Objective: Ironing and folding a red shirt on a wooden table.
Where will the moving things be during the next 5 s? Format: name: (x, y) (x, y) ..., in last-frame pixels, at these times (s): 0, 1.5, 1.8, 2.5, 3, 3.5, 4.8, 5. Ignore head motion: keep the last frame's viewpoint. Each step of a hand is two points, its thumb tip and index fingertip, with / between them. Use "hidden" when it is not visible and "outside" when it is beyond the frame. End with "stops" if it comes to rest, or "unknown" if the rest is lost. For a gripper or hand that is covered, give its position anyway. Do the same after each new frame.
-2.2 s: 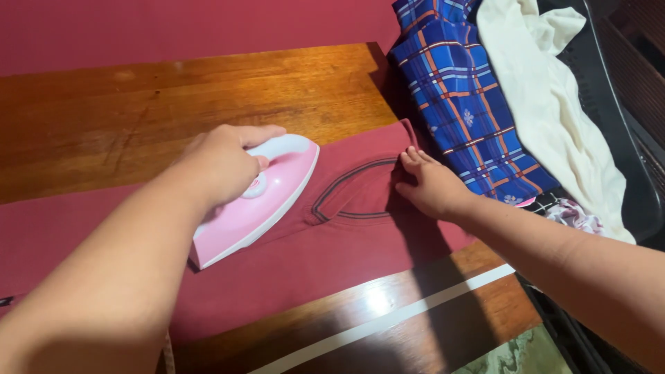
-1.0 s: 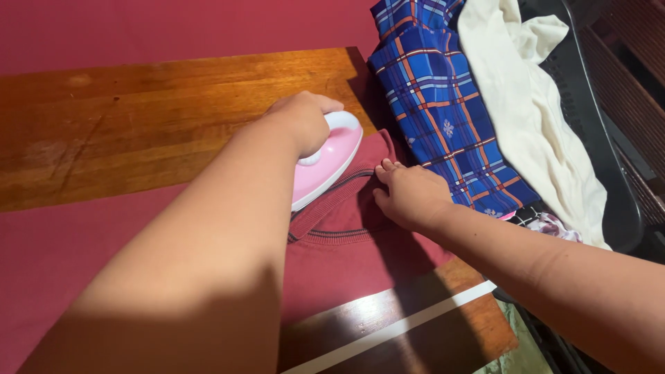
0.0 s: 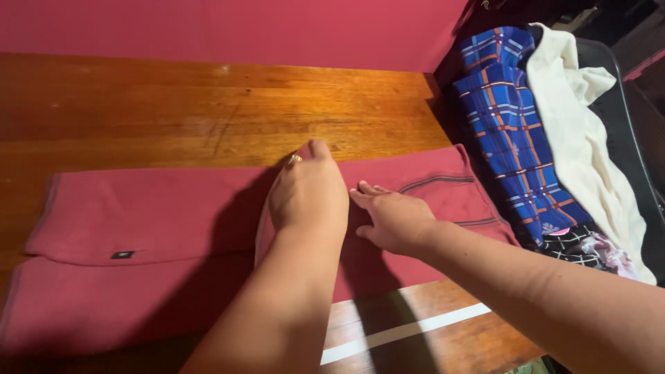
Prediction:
pink and white clothes iron: (286, 213) (118, 248) (106, 237) (205, 232) (259, 221) (311, 218) (395, 166) (420, 157)
left hand: (314, 168)/(311, 148) (141, 190)/(128, 162) (134, 183)/(123, 157) (214, 172)/(209, 146) (256, 170)/(250, 140) (309, 166)/(310, 142) (414, 132)/(414, 135) (438, 129)/(438, 130)
right hand: (362, 233)/(356, 195) (272, 295)/(257, 213) (275, 294)/(261, 216) (306, 268)/(287, 218) (361, 237)/(363, 187) (377, 230)/(373, 185) (445, 204)/(452, 172) (445, 210)/(454, 173)

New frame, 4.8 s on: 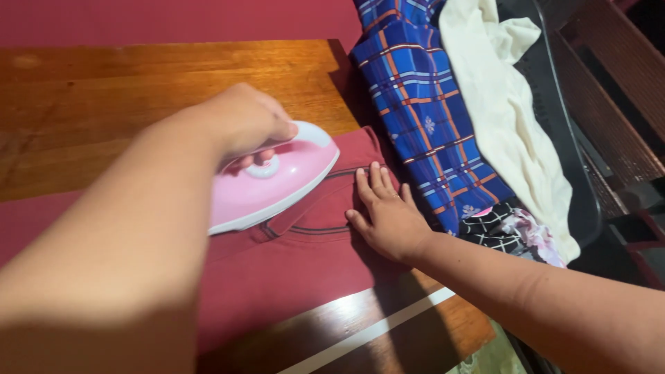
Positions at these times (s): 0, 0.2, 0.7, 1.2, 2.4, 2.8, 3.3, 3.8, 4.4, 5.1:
pink and white clothes iron: (268, 179) (305, 163) (313, 173) (211, 225) (82, 289) outside outside outside outside outside
left hand: (287, 135)/(292, 137) (322, 128)/(325, 128) (327, 134)/(320, 135) (231, 173)/(216, 165) (62, 236)/(28, 184) outside outside outside outside outside
right hand: (349, 212)/(359, 171) (347, 220)/(361, 172) (353, 233)/(364, 181) (356, 228)/(368, 183) (213, 300)/(190, 229) (174, 303)/(163, 227) outside/(85, 273) outside/(88, 277) (123, 372)/(98, 272) outside

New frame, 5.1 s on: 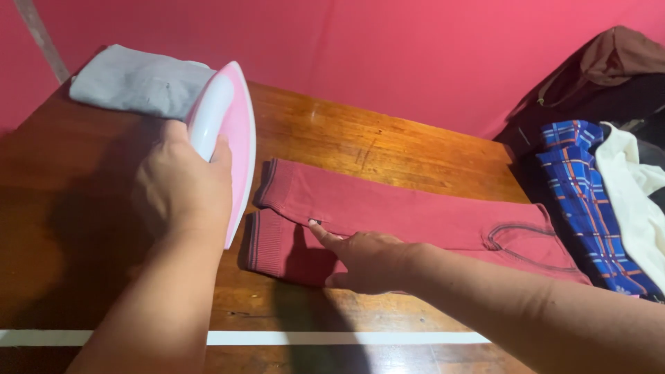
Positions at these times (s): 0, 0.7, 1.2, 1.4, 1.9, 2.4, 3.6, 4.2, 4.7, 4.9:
pink and white clothes iron: (220, 151) (182, 124) (191, 154) (192, 156) (224, 196) stops
red shirt: (400, 226) (400, 226) (400, 226) (400, 226) (400, 226) (427, 215) (480, 217) stops
left hand: (219, 140)/(189, 148) (185, 155)/(145, 169) (212, 206)/(167, 213) (216, 228)/(181, 235) (321, 222)/(308, 189) (300, 191)/(262, 197) (429, 196)/(398, 189) (434, 225)/(416, 187) (434, 206)/(411, 175) (390, 195)/(374, 168)
right hand: (325, 281)/(312, 224) (337, 283)/(320, 249) (342, 296)/(328, 238) (342, 275)/(333, 249) (372, 266)/(355, 218) (387, 278)/(370, 229) (444, 193)/(409, 208) (450, 192)/(431, 199) (447, 213)/(461, 185) (420, 238)/(428, 186)

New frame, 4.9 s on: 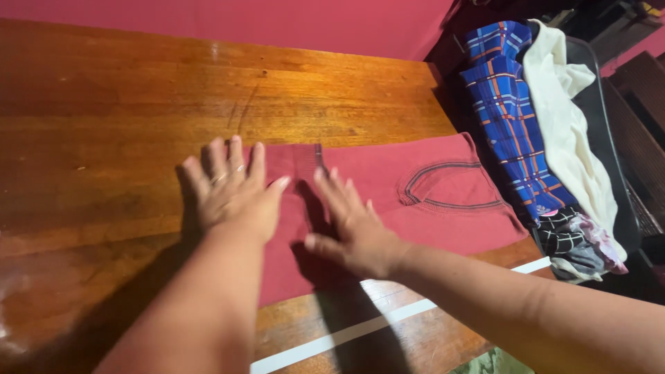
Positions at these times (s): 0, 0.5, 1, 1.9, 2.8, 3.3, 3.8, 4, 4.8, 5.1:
red shirt: (372, 208) (372, 208) (373, 211) (421, 206) (410, 200) (414, 197) (414, 197) (414, 197) (355, 218) (359, 228)
left hand: (279, 180)/(256, 145) (315, 245)/(297, 200) (268, 246)/(218, 207) (397, 234)/(376, 199) (384, 232)/(366, 184) (380, 196)/(344, 162) (400, 214)/(385, 173) (403, 253)/(392, 210) (288, 238)/(241, 231) (322, 201)/(282, 182)
right hand: (301, 245)/(312, 170) (319, 252)/(310, 201) (312, 257)/(316, 176) (409, 192)/(404, 182) (407, 180)/(401, 176) (409, 171)/(423, 128) (396, 206)/(393, 167) (401, 224)/(400, 180) (346, 220)/(341, 187) (340, 180)/(316, 170)

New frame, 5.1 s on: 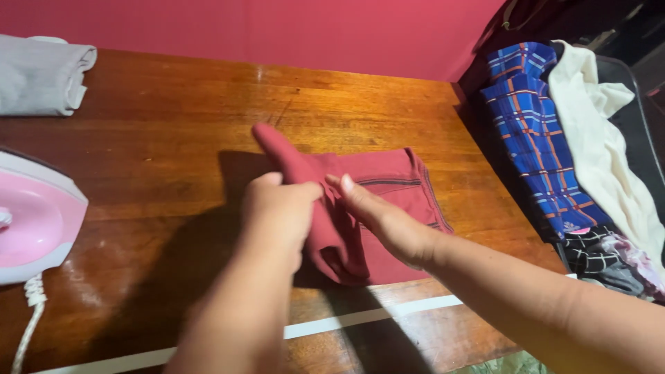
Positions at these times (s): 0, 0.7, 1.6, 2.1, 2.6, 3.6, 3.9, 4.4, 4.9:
red shirt: (353, 213) (402, 208) (374, 232) (372, 223) (379, 223) (366, 224) (360, 240) (336, 252) (325, 258)
left hand: (326, 192)/(296, 177) (417, 200)/(415, 189) (334, 182)/(319, 165) (341, 170)/(323, 164) (336, 170)/(323, 145) (356, 215)/(337, 173) (331, 236)/(297, 195) (302, 268)/(253, 268) (292, 255)/(282, 251)
right hand: (340, 172)/(326, 168) (430, 191)/(429, 188) (412, 211)/(412, 204) (428, 200)/(431, 199) (429, 196)/(429, 204) (369, 228)/(370, 189) (377, 247)/(381, 205) (360, 234)/(386, 224) (369, 227)/(360, 242)

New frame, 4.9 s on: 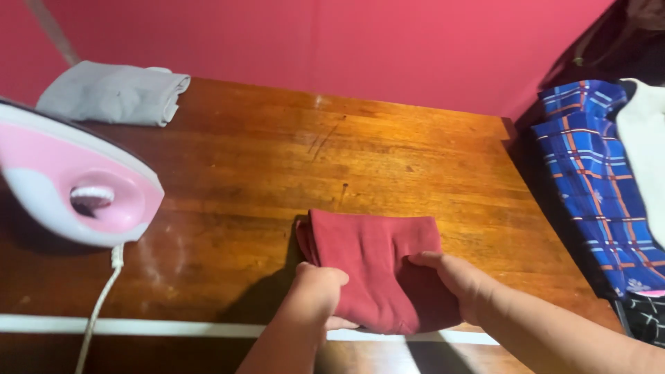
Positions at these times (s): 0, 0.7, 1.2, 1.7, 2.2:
red shirt: (376, 270) (306, 60) (226, 30) (207, 68) (213, 82)
left hand: (346, 264)/(338, 260) (267, 114)/(290, 86) (180, 66)/(184, 68) (146, 70)/(154, 74) (162, 123)/(145, 125)
right hand: (423, 251)/(413, 266) (353, 65)/(346, 78) (247, 18)/(243, 33) (273, 77)/(274, 52) (273, 107)/(265, 83)

